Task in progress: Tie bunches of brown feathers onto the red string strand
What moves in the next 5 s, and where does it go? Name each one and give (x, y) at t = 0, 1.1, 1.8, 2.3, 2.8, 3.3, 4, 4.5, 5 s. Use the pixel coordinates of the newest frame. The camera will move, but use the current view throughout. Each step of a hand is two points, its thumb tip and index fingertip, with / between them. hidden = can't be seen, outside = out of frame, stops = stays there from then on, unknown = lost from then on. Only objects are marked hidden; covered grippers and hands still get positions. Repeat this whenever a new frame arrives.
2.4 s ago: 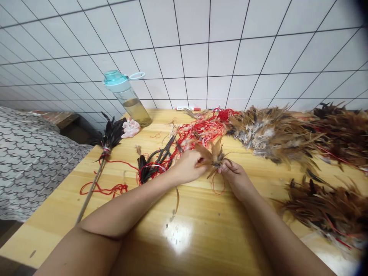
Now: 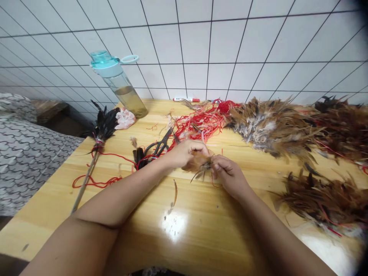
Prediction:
small bunch of brown feathers: (202, 164) (204, 156) (215, 146) (213, 149) (216, 149) (215, 150) (217, 152) (213, 157) (213, 162)
thin red string piece: (212, 175) (209, 176) (207, 175) (210, 164) (212, 164) (213, 163) (214, 163) (217, 155) (217, 156)
left hand: (210, 160)/(207, 161) (214, 157)/(210, 162) (218, 161)/(214, 162) (216, 156)/(210, 154) (213, 155)/(215, 157) (212, 158)/(218, 163) (213, 160)/(218, 163) (210, 161)/(214, 167) (209, 162)/(214, 169)
right hand: (212, 163)/(216, 176) (215, 160)/(216, 172) (215, 161)/(216, 164) (211, 164)/(213, 164) (213, 165)/(216, 169) (211, 165)/(216, 170) (214, 162)/(215, 171) (218, 162)/(207, 170) (223, 154)/(201, 168)

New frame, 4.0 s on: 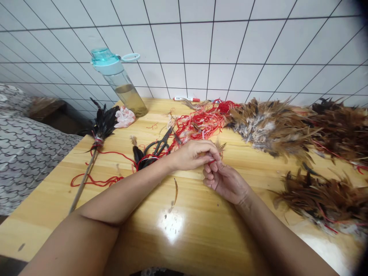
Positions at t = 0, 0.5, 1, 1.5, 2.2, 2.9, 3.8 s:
small bunch of brown feathers: (218, 151) (214, 156) (214, 161) (216, 160) (220, 157) (226, 150) (227, 145)
thin red string piece: (215, 162) (218, 154) (219, 155) hidden hidden (215, 161) (218, 158)
left hand: (214, 159)/(219, 162) (211, 160)/(215, 166) (210, 161)/(215, 168) (208, 163)/(213, 168) (206, 163)/(216, 169) (216, 159)/(216, 159) (220, 156)/(218, 156)
right hand: (216, 161)/(216, 170) (219, 161)/(209, 169) (225, 153)/(202, 167) (214, 162)/(200, 168) (206, 168)/(203, 170) (219, 167)/(221, 180) (217, 162)/(218, 173)

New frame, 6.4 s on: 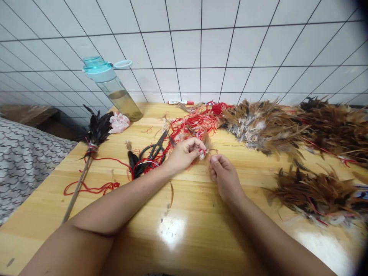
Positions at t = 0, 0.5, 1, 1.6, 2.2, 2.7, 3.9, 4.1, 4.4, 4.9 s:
small bunch of brown feathers: (205, 145) (209, 149) (210, 149) (208, 145) (203, 145) (205, 148) (207, 149) (211, 147) (212, 147) (214, 147)
thin red string piece: (212, 152) (209, 159) (210, 158) (210, 153) (203, 154) (204, 157) (210, 157) (209, 156) (206, 153) hidden
left hand: (206, 151)/(205, 150) (209, 158)/(209, 157) (211, 158)/(208, 156) (203, 147)/(198, 148) (204, 147)/(199, 148) (205, 151)/(200, 152) (205, 150)/(201, 152) (204, 148)/(199, 149) (210, 153)/(205, 161) (211, 159)/(205, 158)
right hand: (211, 156)/(211, 160) (212, 158)/(209, 157) (212, 158)/(211, 160) (215, 157)/(214, 159) (207, 161)/(205, 156) (207, 160)/(204, 160) (212, 161)/(211, 168) (212, 159)/(215, 169) (210, 161)/(210, 169) (209, 161)/(208, 162)

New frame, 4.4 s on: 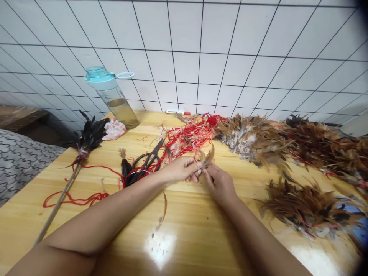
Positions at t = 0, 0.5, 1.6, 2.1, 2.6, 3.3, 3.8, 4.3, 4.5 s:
small bunch of brown feathers: (207, 158) (209, 158) outside (324, 214) hidden hidden hidden hidden hidden
thin red string piece: (200, 163) hidden (215, 174) stops
left hand: (204, 163)/(199, 171) (205, 170)/(200, 168) (197, 167)/(198, 169) (197, 168)/(197, 169) (196, 166)/(197, 167) (190, 154)/(192, 155) (191, 151)/(188, 155) (214, 139)/(211, 142) (224, 137)/(220, 141)
right hand: (204, 171)/(204, 179) (203, 171)/(203, 172) outside (329, 230)/(325, 231) (363, 237)/(364, 237) (228, 154)/(221, 151) (220, 156)/(216, 160) (214, 158)/(211, 160) (228, 154)/(221, 156)

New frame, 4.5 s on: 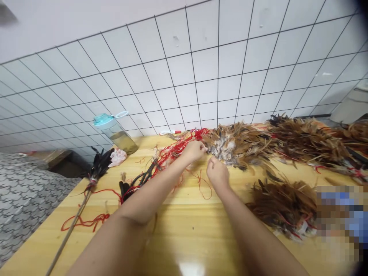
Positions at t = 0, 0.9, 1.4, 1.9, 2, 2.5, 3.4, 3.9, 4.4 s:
left hand: (206, 148)/(204, 152) (214, 150)/(209, 151) (208, 145)/(207, 148) (204, 150)/(201, 152) (206, 151)/(202, 151) (202, 149)/(201, 152) (217, 150)/(214, 151) (215, 150)/(213, 150) (213, 151)/(209, 151)
right hand: (211, 162)/(207, 166) (214, 153)/(215, 153) (215, 153)/(214, 156) (217, 152)/(215, 155) (216, 153)/(215, 155) (215, 153)/(214, 156) (216, 153)/(216, 155) (214, 154)/(213, 157) (211, 154)/(211, 155)

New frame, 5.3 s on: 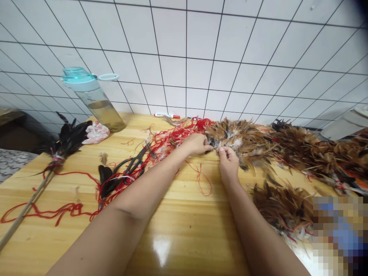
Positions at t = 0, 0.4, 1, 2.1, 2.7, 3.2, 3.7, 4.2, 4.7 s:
left hand: (212, 148)/(205, 148) (200, 147)/(203, 147) (199, 147)/(204, 150) (218, 145)/(213, 148) (222, 145)/(214, 147) (211, 139)/(210, 140) (209, 144)/(212, 145) (210, 144)/(212, 144) (210, 147)/(211, 149)

